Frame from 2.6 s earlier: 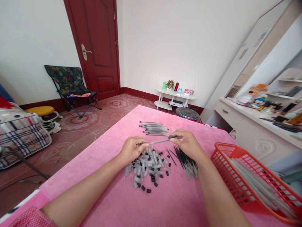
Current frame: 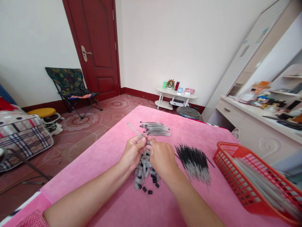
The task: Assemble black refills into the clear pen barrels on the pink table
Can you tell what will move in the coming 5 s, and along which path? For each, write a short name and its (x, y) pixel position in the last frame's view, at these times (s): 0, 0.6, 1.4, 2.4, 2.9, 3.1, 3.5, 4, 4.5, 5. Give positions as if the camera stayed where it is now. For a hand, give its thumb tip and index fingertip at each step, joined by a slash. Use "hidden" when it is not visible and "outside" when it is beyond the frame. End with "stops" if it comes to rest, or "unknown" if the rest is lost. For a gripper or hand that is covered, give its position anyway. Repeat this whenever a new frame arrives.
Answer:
clear pen barrel: (136, 132) (147, 131) (250, 167) hidden hidden hidden hidden hidden hidden hidden
clear pen barrel: hidden hidden hidden (156, 139) (153, 145) (153, 145) (154, 146) (153, 144) stops
left hand: (146, 136)/(146, 136) (153, 144)/(154, 143) (141, 137)/(142, 139) (143, 139)/(144, 132) (144, 141)/(146, 142) (142, 140)/(143, 143) (144, 141)/(141, 149) (143, 139)/(142, 144) (144, 139)/(139, 150) (146, 141)/(145, 143)
right hand: (152, 147)/(150, 142) (154, 142)/(154, 134) (260, 168)/(258, 165) (163, 144)/(160, 144) (164, 149)/(160, 150) (162, 149)/(159, 152) (163, 148)/(159, 148) (165, 146)/(160, 145) (164, 145)/(161, 144) (166, 144)/(162, 144)

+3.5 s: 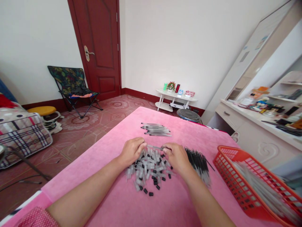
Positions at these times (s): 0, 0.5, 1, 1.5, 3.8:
left hand: (146, 143)/(143, 150) (145, 140)/(144, 145) (146, 140)/(141, 151) (148, 142)/(147, 145) (156, 149)/(156, 154)
right hand: (165, 150)/(160, 150) (166, 148)/(161, 147) (166, 147)/(162, 146) (168, 146)/(164, 145) unknown

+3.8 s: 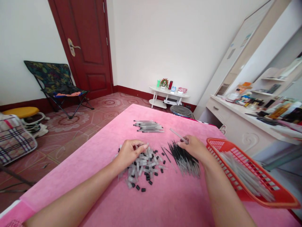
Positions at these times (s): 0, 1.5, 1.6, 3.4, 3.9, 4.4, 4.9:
clear pen barrel: hidden (127, 126) (138, 130) (234, 161) hidden hidden hidden
left hand: (147, 146)/(147, 151) (137, 134)/(137, 136) (141, 137)/(141, 141) (129, 134)/(127, 142) stops

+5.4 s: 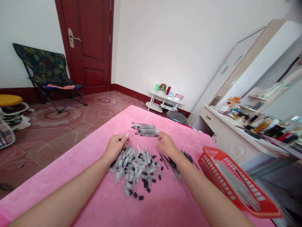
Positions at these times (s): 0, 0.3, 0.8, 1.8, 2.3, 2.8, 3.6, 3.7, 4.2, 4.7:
clear pen barrel: hidden (149, 134) (147, 136) (146, 148) (146, 149) (146, 149) (148, 147) (148, 148) (156, 143) (150, 149)
left hand: (129, 135)/(127, 145) (129, 135)/(128, 145) (130, 135)/(130, 143) (137, 143)/(134, 149) (137, 143)/(134, 147) (139, 144)/(135, 151) (139, 143)/(138, 145) (139, 144)/(137, 149) (137, 145)/(134, 149) (140, 147)/(141, 146)
right hand: (159, 142)/(155, 137) (160, 139)/(157, 135) (157, 140)/(154, 138) (157, 152)/(152, 151) (156, 152)/(151, 153) (157, 152)/(153, 152) (158, 151)/(154, 150) (158, 151)/(153, 151) (165, 148)/(161, 146) (160, 152)/(156, 151)

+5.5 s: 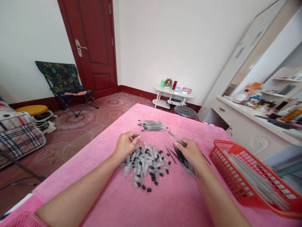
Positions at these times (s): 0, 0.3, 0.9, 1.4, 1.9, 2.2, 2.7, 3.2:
clear pen barrel: (176, 138) (173, 137) (148, 139) (144, 137) (137, 132) (147, 138) (164, 143) (171, 133)
translucent pen grip: hidden hidden (155, 147) (153, 149) (163, 144) (162, 144) hidden hidden
left hand: (140, 137)/(141, 138) (141, 138)/(142, 140) (148, 137)/(150, 137) (152, 142)/(151, 142) (139, 130)/(140, 132) (148, 137)/(150, 142) (137, 131)/(139, 134) (133, 133)/(134, 135)
right hand: (176, 143)/(180, 149) (174, 144)/(174, 145) (155, 151)/(155, 158) (152, 151)/(148, 154) (161, 146)/(160, 151) (162, 145)/(162, 147) (173, 137)/(169, 139) (186, 132)/(181, 132)

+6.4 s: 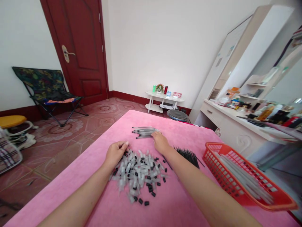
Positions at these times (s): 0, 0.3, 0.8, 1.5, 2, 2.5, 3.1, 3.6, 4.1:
clear pen barrel: (145, 137) (145, 140) (150, 153) (155, 158) (154, 156) (154, 157) (155, 155) (155, 154) (160, 152)
small black pen tip: (137, 138) (137, 140) (140, 144) hidden hidden hidden hidden (144, 153) (134, 148)
left hand: (129, 143)/(129, 149) (129, 143)/(129, 149) (132, 141)/(135, 137) (144, 153)/(140, 161) (141, 149)/(141, 153) (142, 149)/(140, 163) (144, 150)/(143, 161) (143, 150)/(144, 159) (136, 143)/(133, 156)
right hand: (156, 139)/(151, 137) (154, 139)/(152, 138) (157, 160)/(153, 160) (164, 162)/(163, 169) (165, 161)/(163, 165) (164, 160)/(162, 165) (165, 158)/(161, 159) (167, 156)/(162, 156) (171, 154)/(166, 152)

